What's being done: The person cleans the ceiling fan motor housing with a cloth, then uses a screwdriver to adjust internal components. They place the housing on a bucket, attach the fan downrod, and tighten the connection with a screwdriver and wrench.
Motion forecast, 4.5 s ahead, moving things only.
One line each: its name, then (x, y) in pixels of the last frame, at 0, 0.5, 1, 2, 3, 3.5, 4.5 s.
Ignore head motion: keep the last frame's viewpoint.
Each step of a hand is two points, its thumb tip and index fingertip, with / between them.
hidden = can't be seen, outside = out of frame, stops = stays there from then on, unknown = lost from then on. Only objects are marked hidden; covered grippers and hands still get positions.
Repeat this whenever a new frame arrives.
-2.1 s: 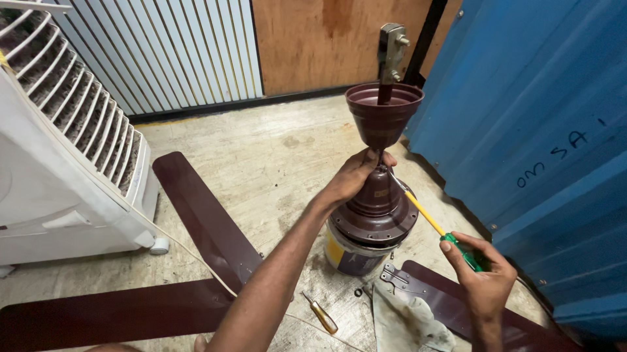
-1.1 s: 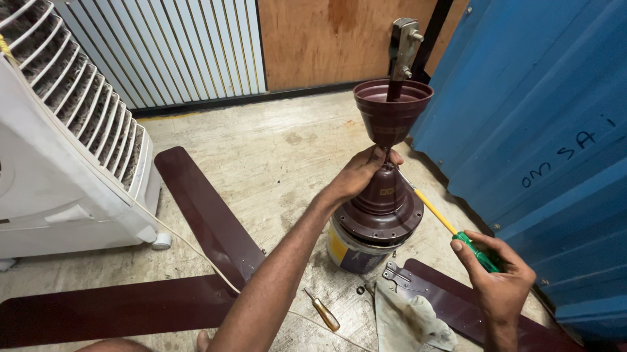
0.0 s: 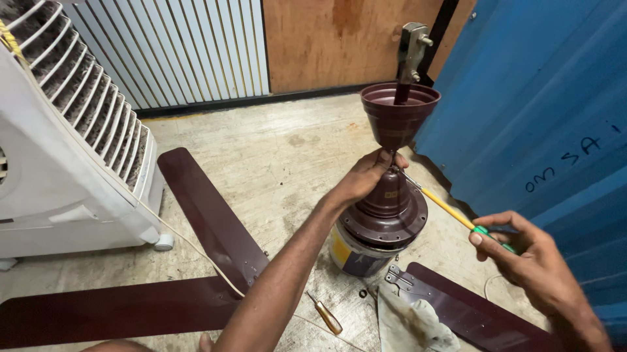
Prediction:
green-handled screwdriver with yellow shaft: (460, 219) (455, 223) (463, 212) (489, 178) (511, 168) (512, 165) (517, 148)
maroon bell-shaped fan canopy: (388, 192) (386, 192) (387, 191) (399, 145) (398, 138) stops
maroon cup-shaped fan canopy: (399, 113) (399, 113) (399, 113) (407, 62) (409, 49) (410, 50) (414, 50)
left hand: (386, 151)/(404, 166) (386, 151)/(403, 165) (397, 212)/(403, 159) (411, 165)/(408, 107) (410, 156)/(406, 87) stops
right hand: (476, 239)/(478, 225) (467, 228)/(465, 225) (473, 246)/(476, 216) (491, 205)/(511, 189) (515, 192)/(529, 175) (513, 189)/(529, 172) (533, 166)/(538, 153)

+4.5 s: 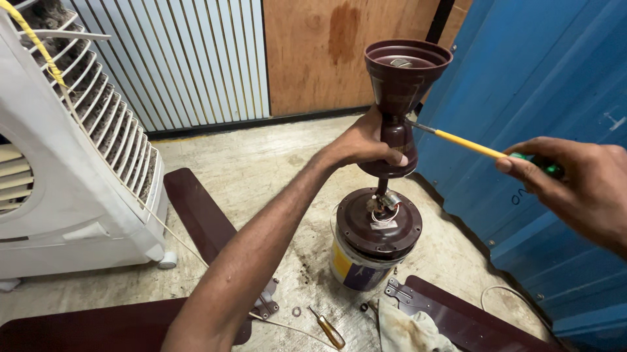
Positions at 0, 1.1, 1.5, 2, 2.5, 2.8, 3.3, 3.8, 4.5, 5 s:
green-handled screwdriver with yellow shaft: (490, 153) (478, 157) (478, 161) (505, 215) (394, 315) (368, 322) (357, 329) (355, 324) stops
left hand: (400, 165)/(397, 106) (399, 161)/(398, 110) (397, 163)/(395, 107) (383, 178)/(353, 125) (382, 204)/(378, 186) (386, 205)/(378, 184) (388, 209)/(386, 185) (383, 188)/(384, 183) stops
right hand: (509, 173)/(513, 162) (485, 179)/(493, 169) (493, 163)/(481, 176) (513, 239)/(496, 238) (387, 316)/(388, 318) (360, 324)/(366, 330) (366, 317)/(366, 314) (390, 203)/(398, 195) stops

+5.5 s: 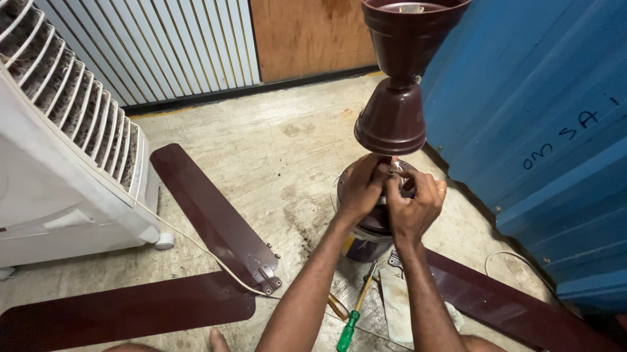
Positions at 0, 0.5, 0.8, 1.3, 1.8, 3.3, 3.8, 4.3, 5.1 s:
left hand: (385, 162)/(393, 161) (386, 163)/(389, 158) (385, 163)/(388, 160) (394, 166)/(399, 165) (389, 165)/(392, 157) (389, 161)/(390, 176) (389, 161)/(390, 177) (390, 162)/(391, 168) (389, 162)/(391, 162)

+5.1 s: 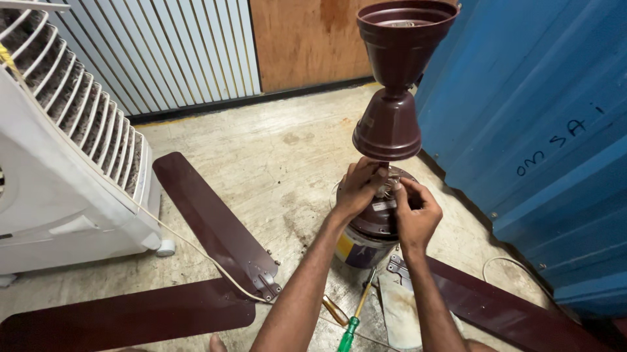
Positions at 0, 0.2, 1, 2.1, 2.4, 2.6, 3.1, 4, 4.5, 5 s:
left hand: (387, 171)/(388, 172) (387, 173)/(393, 174) (387, 174)/(390, 167) (378, 162)/(392, 171) (372, 166)/(380, 157) unknown
right hand: (397, 187)/(402, 180) (392, 184)/(397, 180) (393, 179)/(398, 184) (396, 185)/(392, 188) (397, 185)/(392, 189) (398, 181)/(392, 188) (397, 183)/(399, 180) (386, 180)/(399, 184) (396, 185)/(397, 182) (395, 186)/(396, 182)

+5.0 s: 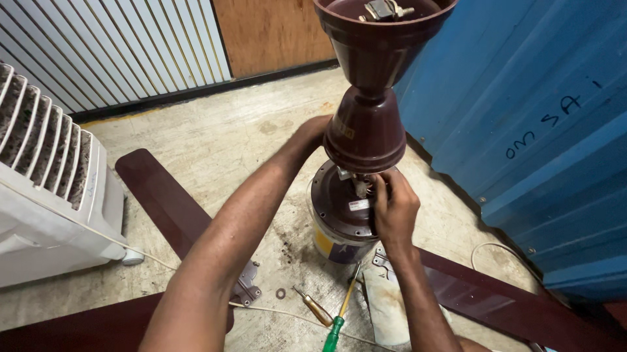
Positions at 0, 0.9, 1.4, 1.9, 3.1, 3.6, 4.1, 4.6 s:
green-handled screwdriver with yellow shaft: (343, 311) (332, 316) (448, 271) (442, 202) (465, 173) (445, 156) (440, 155) (453, 163)
right hand: (374, 177)/(375, 173) (332, 314)/(342, 320) (444, 265)/(434, 264) (445, 193)/(435, 193) (455, 160)/(447, 165) (437, 148)/(433, 156) (431, 149)/(425, 155) (443, 151)/(436, 158)

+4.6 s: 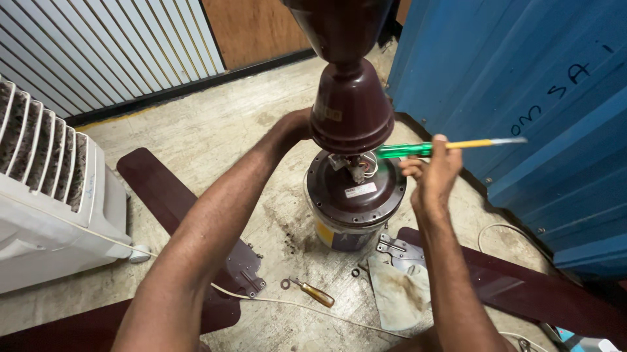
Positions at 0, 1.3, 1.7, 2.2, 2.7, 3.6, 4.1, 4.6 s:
green-handled screwdriver with yellow shaft: (447, 146) (408, 217) (399, 214) (394, 216) (391, 213) (403, 189) (382, 168) (401, 197)
right hand: (437, 134)/(431, 141) (408, 209)/(393, 192) (398, 206)/(381, 190) (396, 209)/(378, 192) (390, 207)/(379, 186) (392, 182)/(392, 172) (368, 149)/(365, 155) (392, 189)/(391, 175)

